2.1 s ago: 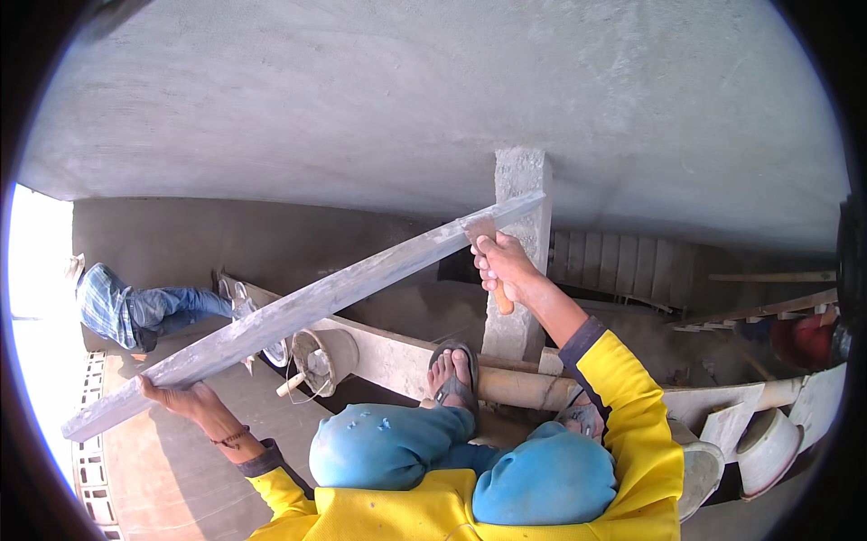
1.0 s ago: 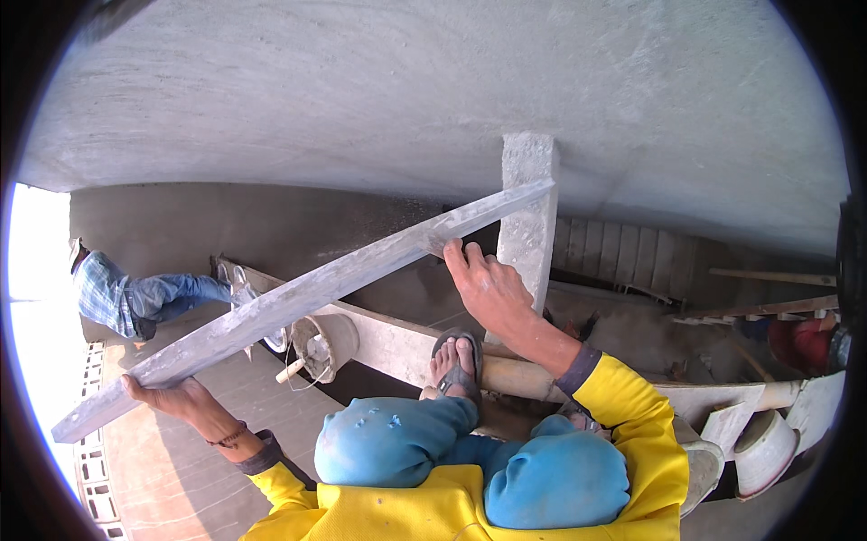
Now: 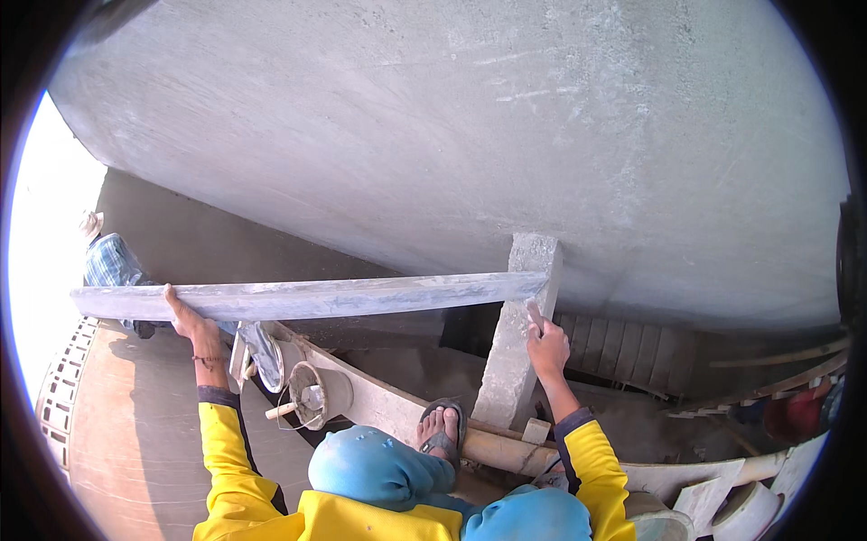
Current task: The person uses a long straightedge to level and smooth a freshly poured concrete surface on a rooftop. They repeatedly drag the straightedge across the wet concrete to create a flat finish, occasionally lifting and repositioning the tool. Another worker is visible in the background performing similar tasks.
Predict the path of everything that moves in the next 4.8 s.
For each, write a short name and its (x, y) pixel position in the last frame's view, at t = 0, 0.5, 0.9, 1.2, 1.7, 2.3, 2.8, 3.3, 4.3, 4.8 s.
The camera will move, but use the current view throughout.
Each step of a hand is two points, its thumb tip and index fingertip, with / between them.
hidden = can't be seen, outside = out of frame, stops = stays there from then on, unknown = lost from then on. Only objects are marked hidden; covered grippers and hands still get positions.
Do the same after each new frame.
long aluminium straightedge: (305, 299) (234, 266) (246, 280) (311, 291) (415, 306) (427, 344) (427, 346) (318, 288) (266, 274) (278, 291)
wooden-handled scraper: (535, 318) (520, 263) (511, 269) (532, 293) (541, 316) (529, 365) (517, 405) (549, 301) (396, 281) (440, 286)
left hand: (168, 283)/(178, 292) (166, 253)/(175, 246) (164, 274)/(180, 263) (237, 291)/(258, 271) (360, 303)/(383, 292) (367, 317)/(400, 302) (377, 325)/(404, 316) (219, 304)/(239, 275) (237, 298)/(236, 261) (236, 318)/(229, 278)
right hand: (533, 326)/(536, 320) (501, 297)/(511, 262) (500, 296)/(503, 267) (521, 319)/(525, 289) (546, 344)/(554, 320) (527, 415)/(533, 384) (528, 411)/(513, 376) (487, 293)/(478, 268) (411, 311)/(404, 276) (449, 317)/(445, 277)

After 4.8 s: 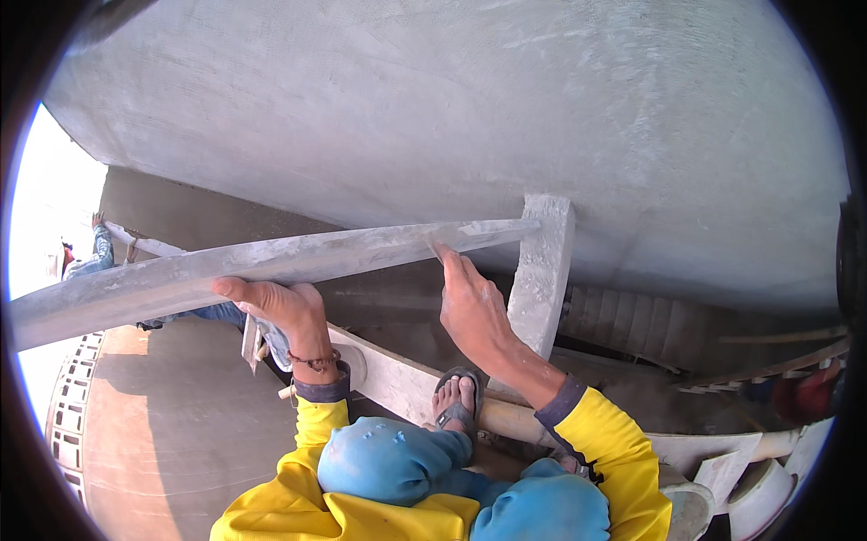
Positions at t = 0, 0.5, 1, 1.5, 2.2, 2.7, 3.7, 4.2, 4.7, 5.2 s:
long aluminium straightedge: (264, 265) (260, 274) (265, 274) (277, 269) (275, 271) (270, 274) (273, 268) (269, 261) (269, 254) (279, 246)
wooden-handled scraper: (438, 252) (383, 268) (427, 257) (432, 253) (436, 254) (378, 267) (426, 241) (447, 239) (441, 226) (461, 223)
left hand: (217, 297)/(215, 257) (211, 305)/(210, 262) (211, 311)/(208, 265) (216, 304)/(210, 264) (212, 306)/(210, 265) (214, 308)/(213, 264) (212, 306)/(209, 263) (209, 297)/(213, 262) (209, 289)/(211, 255) (203, 274)/(211, 245)
right hand: (448, 285)/(442, 242) (406, 298)/(402, 263) (440, 284)/(439, 258) (449, 277)/(447, 257) (462, 277)/(460, 256) (409, 292)/(407, 278) (437, 270)/(436, 249) (461, 263)/(458, 244) (453, 255)/(452, 232) (469, 253)/(466, 236)

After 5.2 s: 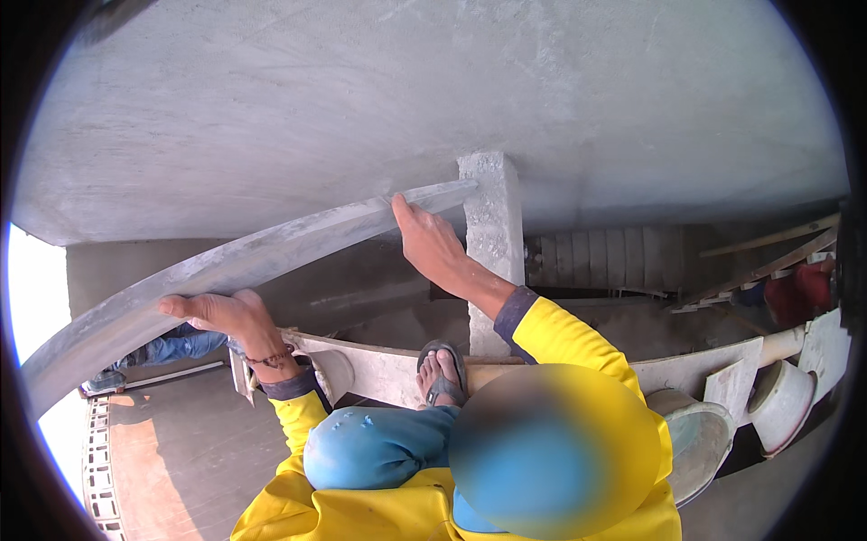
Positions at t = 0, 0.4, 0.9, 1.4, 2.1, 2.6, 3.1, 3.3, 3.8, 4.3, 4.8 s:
long aluminium straightedge: (228, 266) (226, 257) (225, 251) (222, 250) (221, 255) (232, 281) (258, 297) (258, 302) (243, 289) (241, 284) (238, 279)
wooden-handled scraper: (392, 200) (393, 193) (358, 204) (374, 187) (394, 181) (390, 214) (434, 209) (405, 229) (410, 233) (404, 218) (408, 216)
left hand: (163, 308)/(170, 284) (162, 299)/(160, 273) (150, 291)/(158, 268) (152, 286)/(159, 270) (154, 286)/(162, 272) (170, 322)/(174, 296) (193, 351)/(197, 314) (192, 357)/(197, 317) (174, 348)/(190, 295) (169, 359)/(187, 299) (164, 352)/(186, 293)
right hand: (407, 227)/(399, 211) (412, 217)/(404, 198) (386, 228)/(376, 206) (398, 212)/(390, 192) (413, 205)/(405, 189) (411, 221)/(404, 207) (432, 233)/(436, 206) (418, 247)/(413, 213) (418, 255)/(415, 222) (423, 240)/(413, 212) (429, 235)/(417, 208)

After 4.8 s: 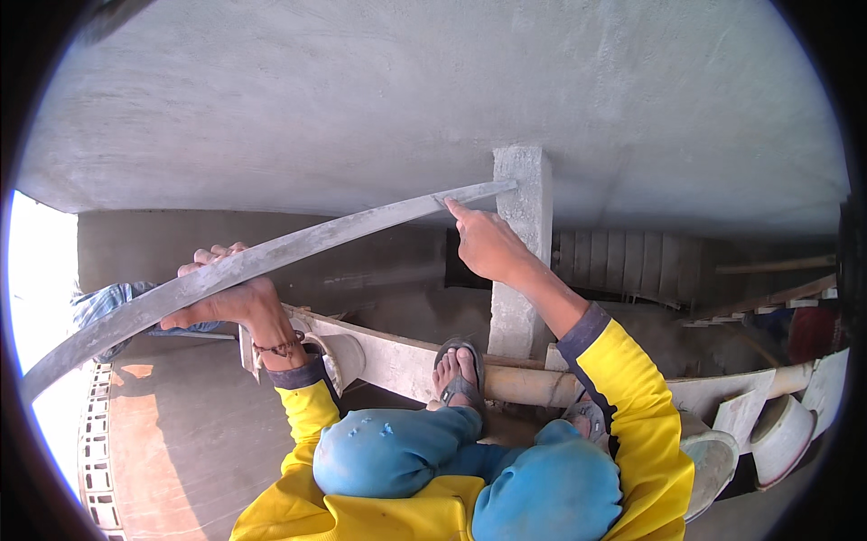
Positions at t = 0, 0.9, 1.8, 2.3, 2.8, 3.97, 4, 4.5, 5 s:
long aluminium straightedge: (255, 261) (232, 245) (242, 250) (256, 241) (287, 223) (307, 206) (302, 213) (235, 244) (269, 259)
wooden-handled scraper: (444, 204) (448, 183) (420, 207) (430, 191) (428, 193) (491, 171) (475, 166) (532, 197) (470, 179)
left hand: (170, 337)/(196, 274) (162, 292)/(169, 254) (168, 299)/(175, 262) (167, 288)/(183, 262) (160, 268)/(193, 262) (153, 263)/(183, 255) (153, 264)/(183, 257) (176, 270)/(213, 263) (212, 271)/(255, 261)
right hand: (465, 227)/(454, 197) (457, 213)/(458, 194) (439, 237)/(437, 214) (443, 220)/(443, 198) (444, 224)/(441, 202) (480, 200)/(479, 174) (480, 196)/(479, 171) (530, 211)/(537, 208) (472, 223)/(485, 193)

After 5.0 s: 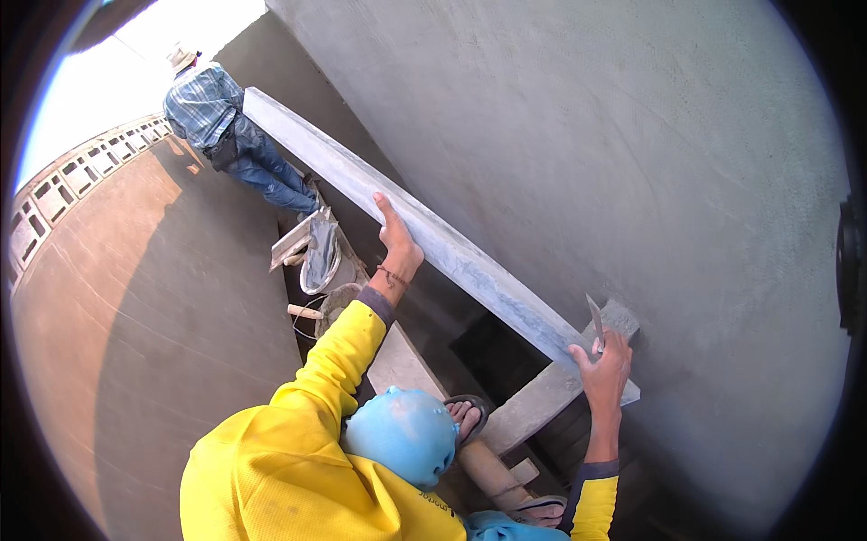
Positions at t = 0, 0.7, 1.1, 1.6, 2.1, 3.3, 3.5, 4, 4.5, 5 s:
long aluminium straightedge: (431, 237) (433, 241) (405, 243) (332, 211) (304, 199) (298, 199) (326, 212) (309, 202) (301, 203) (314, 212)
wooden-handled scraper: (597, 325) (591, 338) (599, 340) (580, 300) (579, 292) (611, 303) (618, 316) (488, 279) (382, 266) (409, 273)
left hand: (375, 193)/(397, 212) (371, 191)/(400, 200) (318, 175)/(336, 187) (200, 153)/(228, 155) (193, 157)/(225, 153) (211, 170)/(239, 168) (203, 172)/(234, 170) (189, 164)/(213, 152) (178, 161)/(200, 148) (177, 166)/(203, 152)
right hand: (574, 349)/(597, 341) (564, 363)/(583, 343) (578, 367)/(594, 333) (559, 325)/(571, 307) (561, 315)/(573, 301) (595, 313)/(610, 302) (605, 329)/(617, 318) (493, 337)/(501, 275) (404, 330)/(404, 258) (423, 341)/(431, 277)

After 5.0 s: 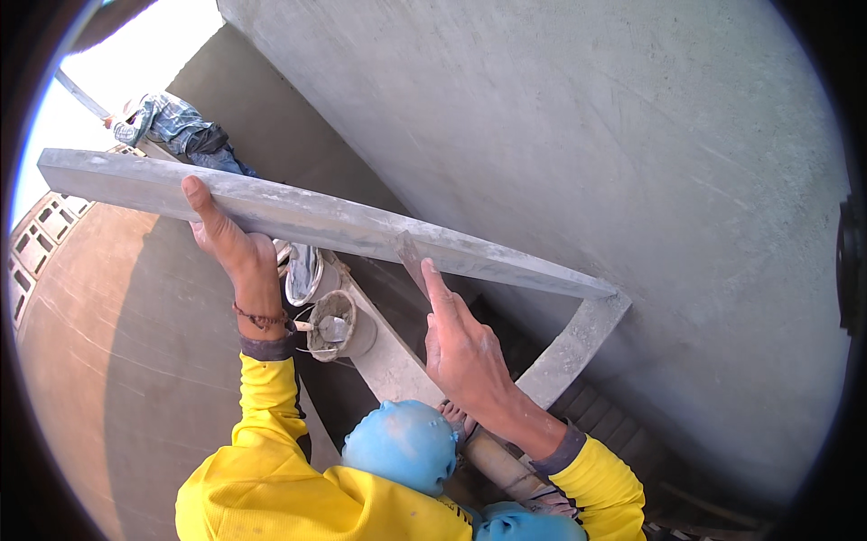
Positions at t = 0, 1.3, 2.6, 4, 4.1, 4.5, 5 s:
long aluminium straightedge: (318, 220) (345, 223) (340, 22) hidden hidden hidden hidden
wooden-handled scraper: (416, 265) (486, 264) outside hidden hidden hidden hidden
long mortar-caked straightedge: (88, 100) (88, 100) (88, 100) (130, 99) (131, 100) (95, 86) hidden
left hand: (187, 182)/(202, 172) (200, 170)/(206, 171) outside/(322, 3) (154, 88)/(143, 116) (148, 89)/(135, 116) (111, 80)/(109, 93) unknown
right hand: (436, 326)/(436, 265) (481, 311)/(494, 261) (442, 18)/outside unknown

